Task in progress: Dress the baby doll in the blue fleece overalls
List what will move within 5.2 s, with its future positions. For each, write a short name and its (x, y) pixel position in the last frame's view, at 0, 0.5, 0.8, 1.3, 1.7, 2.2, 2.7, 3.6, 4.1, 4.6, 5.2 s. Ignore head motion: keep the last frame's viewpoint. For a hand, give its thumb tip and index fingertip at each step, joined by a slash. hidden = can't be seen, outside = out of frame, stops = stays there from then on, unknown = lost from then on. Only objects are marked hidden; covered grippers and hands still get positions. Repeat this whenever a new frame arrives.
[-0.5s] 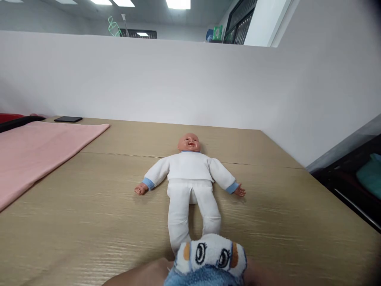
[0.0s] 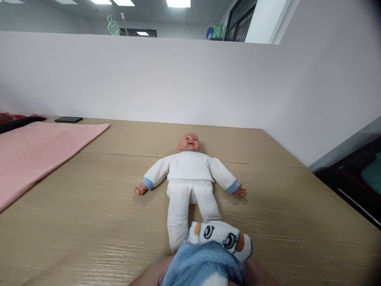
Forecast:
blue fleece overalls: (206, 261) (191, 269) (184, 285) outside outside (196, 259) (195, 251) (209, 255) (217, 257) (210, 248) (210, 234)
left hand: (203, 152)/(209, 146) (173, 271)/(177, 230) outside/(183, 254) outside/(174, 261) outside/(170, 253) (169, 256)/(172, 244) (166, 252)/(169, 232) (204, 242)/(197, 183) (219, 243)/(220, 240) (206, 263)/(211, 246) (209, 245)/(205, 238)

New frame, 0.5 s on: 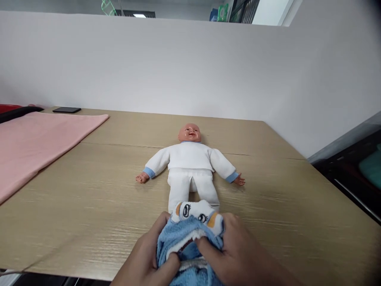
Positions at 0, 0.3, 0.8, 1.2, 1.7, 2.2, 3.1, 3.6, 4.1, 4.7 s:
blue fleece overalls: (190, 247) (185, 262) (190, 269) (187, 267) (195, 240) (195, 232) (208, 235) (216, 237) (209, 230) (209, 218)
left hand: (175, 249)/(178, 215) (175, 266)/(184, 235) (172, 267)/(175, 242) (174, 265)/(171, 235) (170, 237)/(173, 227) (168, 233)/(170, 217) (203, 224)/(197, 171) (218, 225)/(219, 223) (205, 242)/(210, 228) (208, 227)/(204, 221)
right hand: (199, 236)/(191, 238) (193, 246)/(189, 242) (203, 263)/(193, 232) (206, 270)/(189, 232) (202, 239)/(199, 229) (195, 231)/(192, 213) (222, 224)/(207, 201) (224, 229)/(222, 235) (229, 240)/(218, 243) (220, 263)/(207, 224)

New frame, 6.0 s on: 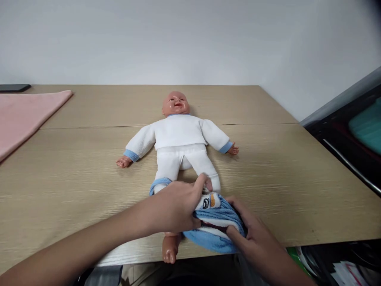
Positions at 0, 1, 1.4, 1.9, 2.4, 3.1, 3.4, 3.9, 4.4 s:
blue fleece overalls: (209, 222) (206, 203) (204, 202) (194, 196) (191, 193) (187, 174) (188, 169) (188, 170) (190, 172)
left hand: (198, 223)/(208, 192) (220, 216)/(213, 205) (191, 205)/(187, 186) (162, 197)/(161, 195) (174, 196)/(168, 191) (167, 147)/(163, 150) (168, 137)/(163, 143) (161, 169)/(166, 153) (163, 152)/(163, 156)
right hand: (223, 223)/(217, 209) (225, 212)/(220, 196) (225, 188)/(222, 190) (210, 168)/(209, 169) (200, 170)/(208, 171) (201, 140)/(208, 145) (197, 136)/(201, 142) (212, 171)/(203, 156) (213, 147)/(203, 143)

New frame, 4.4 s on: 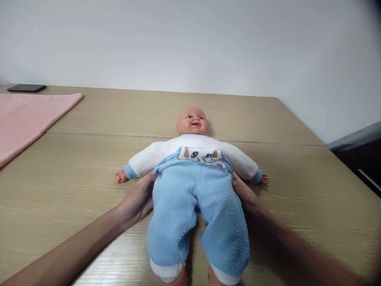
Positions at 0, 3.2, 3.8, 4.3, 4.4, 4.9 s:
baby doll: (195, 173) (196, 163) (191, 160) (191, 160) (192, 159) (194, 163)
blue fleece overalls: (196, 201) (198, 190) (194, 186) (188, 185) (188, 184) (181, 188)
left hand: (166, 173)/(167, 177) (158, 158)/(163, 163) (151, 152)/(152, 157) (148, 159)/(145, 161) (147, 160)/(146, 162) (147, 176)/(143, 174)
right hand: (225, 174)/(212, 164) (234, 165)/(231, 173) (215, 141)/(216, 144) (149, 151)/(139, 150) (144, 158)/(132, 156) (161, 143)/(144, 142)

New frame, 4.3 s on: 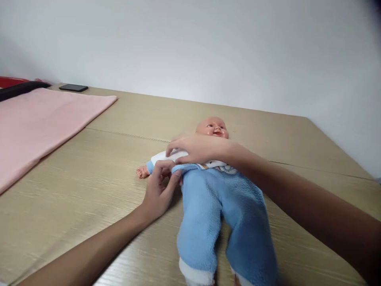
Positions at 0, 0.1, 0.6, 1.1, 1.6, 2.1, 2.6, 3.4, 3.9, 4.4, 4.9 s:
baby doll: (215, 174) (216, 174) (220, 179) (219, 179) (218, 176) (217, 177) (218, 178) (217, 180) (216, 177) (208, 179) (203, 178)
blue fleece overalls: (221, 204) (222, 203) (218, 208) (223, 211) (222, 205) (222, 206) (223, 208) (222, 207) (219, 204) (223, 211) (214, 209)
left hand: (181, 169)/(176, 171) (180, 170)/(176, 171) (177, 187)/(178, 185) (183, 154)/(176, 159) (180, 146)/(174, 153) (194, 153)/(191, 154) (184, 170)/(180, 163) (186, 187)/(185, 184) (178, 171)/(183, 165) (244, 170)/(246, 163) (253, 172)/(247, 168)
right hand: (177, 160)/(167, 157) (170, 166)/(158, 162) (192, 154)/(176, 151) (186, 167)/(178, 167) (187, 147)/(191, 154) (188, 147)/(194, 150) (202, 144)/(194, 146) (226, 166)/(226, 165) (248, 170)/(246, 169) (268, 189)/(271, 171) (282, 184)/(285, 172)

